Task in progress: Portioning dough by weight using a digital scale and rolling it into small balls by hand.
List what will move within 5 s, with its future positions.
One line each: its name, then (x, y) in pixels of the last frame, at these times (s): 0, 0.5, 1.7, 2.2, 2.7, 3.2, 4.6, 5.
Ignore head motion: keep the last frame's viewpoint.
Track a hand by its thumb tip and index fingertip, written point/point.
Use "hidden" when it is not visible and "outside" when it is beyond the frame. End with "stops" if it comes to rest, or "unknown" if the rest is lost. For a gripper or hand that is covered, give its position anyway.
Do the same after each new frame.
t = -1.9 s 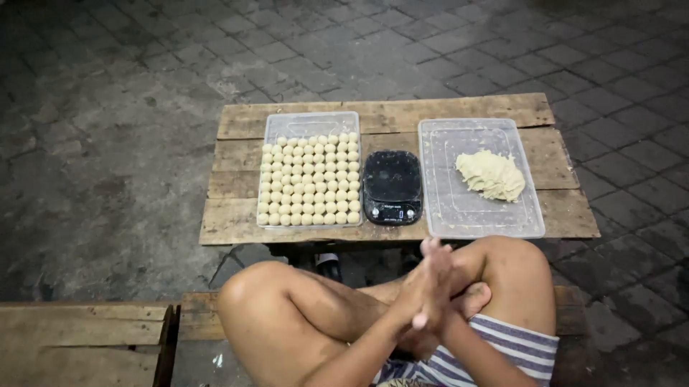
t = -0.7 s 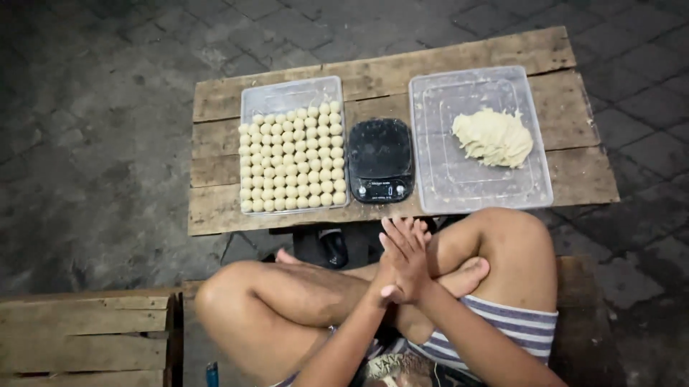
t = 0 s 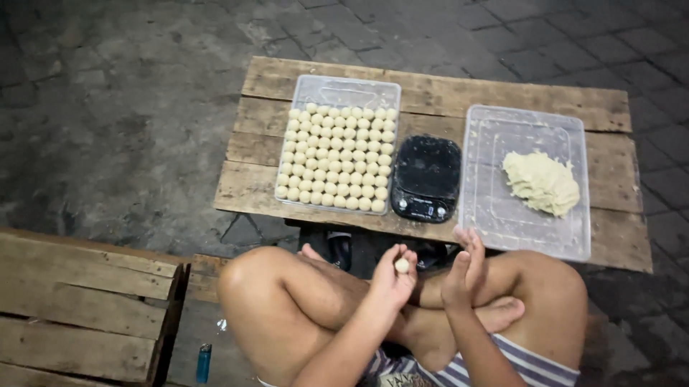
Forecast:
small dough ball: (402, 264) (293, 108) (308, 108) stops
small dough ball: hidden hidden hidden hidden hidden (516, 204) (435, 175) (435, 175)
left hand: (399, 248)/(403, 250) (291, 108)/(294, 110) (449, 184)/(446, 186) (512, 240)/(501, 231) (507, 240)/(498, 231) (512, 238)/(493, 231) (461, 195)/(456, 191) (494, 241)/(481, 237)
right hand: (467, 254)/(472, 230) (420, 251)/(424, 234) (452, 246)/(441, 245) (546, 187)/(558, 195) (535, 189)/(540, 190) (517, 209)/(521, 201) (529, 197)/(542, 184) (528, 196)/(536, 195)

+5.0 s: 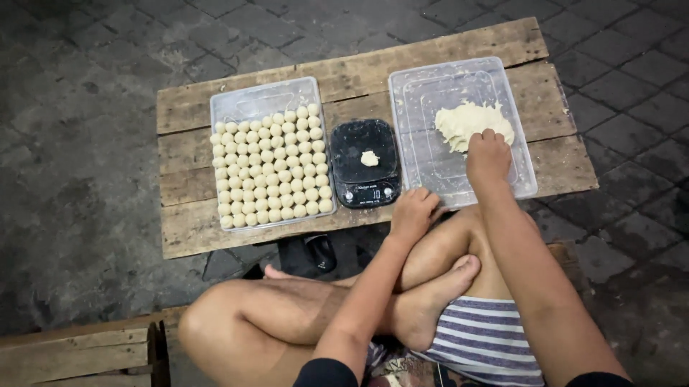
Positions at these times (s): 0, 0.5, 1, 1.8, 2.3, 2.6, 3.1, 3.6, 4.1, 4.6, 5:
left hand: (446, 208)/(433, 207) (445, 205)/(430, 203) (444, 206)/(432, 203) (411, 181)/(409, 175) (376, 156)/(369, 155) (381, 176)/(373, 160) (419, 254)/(414, 255) (418, 259)/(411, 260) (374, 214)/(376, 207) (348, 199)/(354, 193) (348, 198)/(354, 192)
right hand: (473, 149)/(479, 145) (483, 162)/(489, 155) (503, 149)/(525, 130) (426, 186)/(438, 151) (451, 160)/(473, 137) (467, 154)/(478, 136) (486, 151)/(498, 144) (499, 154)/(503, 157) (432, 167)/(423, 164) (374, 167)/(370, 160) (396, 148)/(398, 131)

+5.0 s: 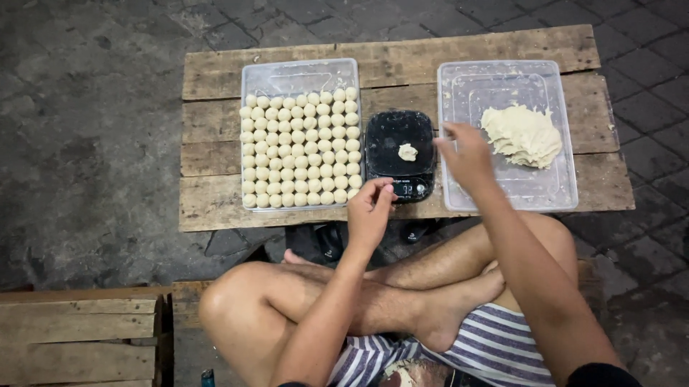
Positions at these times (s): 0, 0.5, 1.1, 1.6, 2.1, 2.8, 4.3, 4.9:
left hand: (388, 188)/(394, 182) (325, 148)/(330, 143) (321, 148)/(325, 145) (323, 151)/(326, 147) (327, 152)/(328, 149) (328, 151)/(334, 146) (390, 210)/(413, 193) (414, 236)/(419, 205)
right hand: (438, 141)/(443, 125) (542, 168)/(550, 156) (525, 153)/(533, 149) (538, 148)/(540, 151) (425, 147)/(432, 146) (524, 156)/(541, 143) (414, 213)/(423, 162) (392, 279)/(400, 208)

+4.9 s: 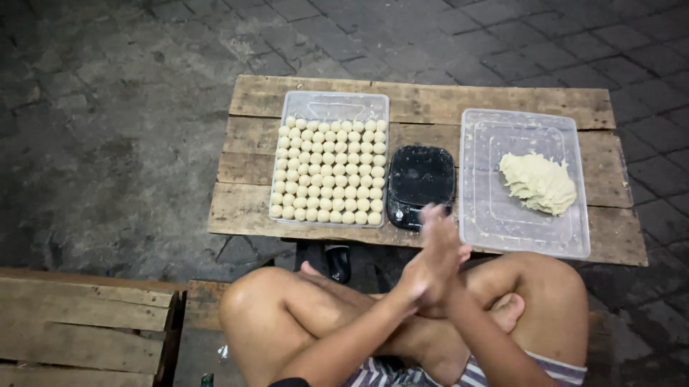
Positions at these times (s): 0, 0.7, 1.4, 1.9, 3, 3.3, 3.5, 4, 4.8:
small dough ball: hidden hidden (418, 272) (383, 205) (381, 119) stops
left hand: (434, 260)/(439, 232) (414, 264)/(419, 237) (407, 246)/(433, 246) (374, 189)/(384, 195) (412, 129)/(408, 133) (488, 228)/(489, 222) (500, 229)/(490, 226) (511, 242)/(491, 228) (505, 242)/(491, 231)
right hand: (413, 293)/(425, 228) (404, 276)/(405, 224) (405, 285)/(406, 248) (498, 220)/(499, 227) (483, 212)/(475, 218) (511, 213)/(512, 220) (562, 202)/(568, 201) (522, 195)/(532, 181) (526, 210)/(540, 192)

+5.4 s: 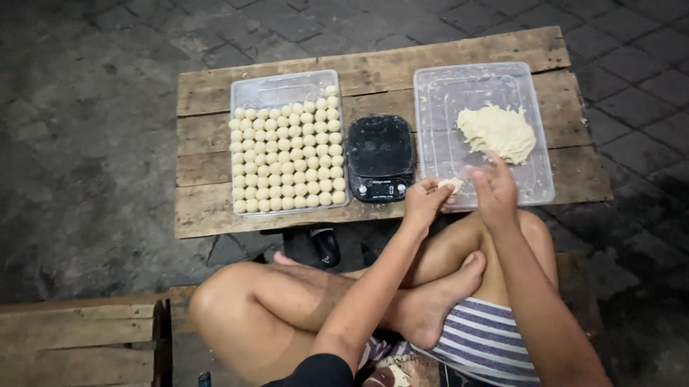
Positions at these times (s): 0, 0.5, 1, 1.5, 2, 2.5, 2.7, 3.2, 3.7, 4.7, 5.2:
small lump of dough: (451, 186) (390, 155) (377, 158) stops
left hand: (450, 186)/(446, 185) (391, 157)/(383, 144) (360, 215)/(352, 200) (331, 302)/(336, 295) (322, 354)/(333, 352) (320, 344)/(326, 334) (339, 333)/(340, 330) (445, 255)/(442, 251) (464, 217)/(453, 213) (465, 215)/(455, 215) (458, 215)/(453, 211)
right hand: (480, 174)/(491, 151) (493, 164)/(502, 151) (484, 173)/(501, 156) (481, 190)/(488, 184) (509, 307)/(487, 298) (528, 323)/(531, 319) (537, 239)/(541, 228) (484, 177)/(495, 157) (490, 170)/(496, 170) (377, 159)/(382, 154) (482, 171)/(488, 151)

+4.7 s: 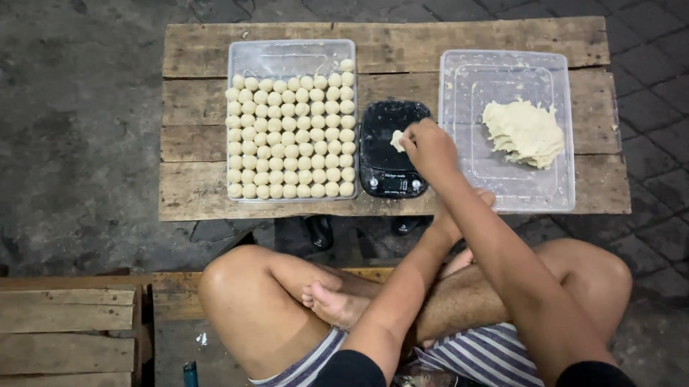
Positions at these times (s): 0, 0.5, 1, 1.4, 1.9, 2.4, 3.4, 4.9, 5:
left hand: (493, 211)/(481, 210) (486, 211)/(481, 206) (492, 213)/(479, 207) (492, 212)/(475, 209) (486, 208)/(471, 206) (484, 208)/(481, 203) (510, 142)/(508, 142) (406, 147)/(397, 148) (405, 145)/(400, 145)
right hand: (404, 143)/(410, 139) (517, 165)/(527, 143) (517, 154)/(522, 152) (483, 152)/(491, 141) (402, 144)/(408, 136) (529, 189)/(533, 179) (520, 167)/(531, 150) (508, 163)/(540, 146) (510, 162)/(540, 146)

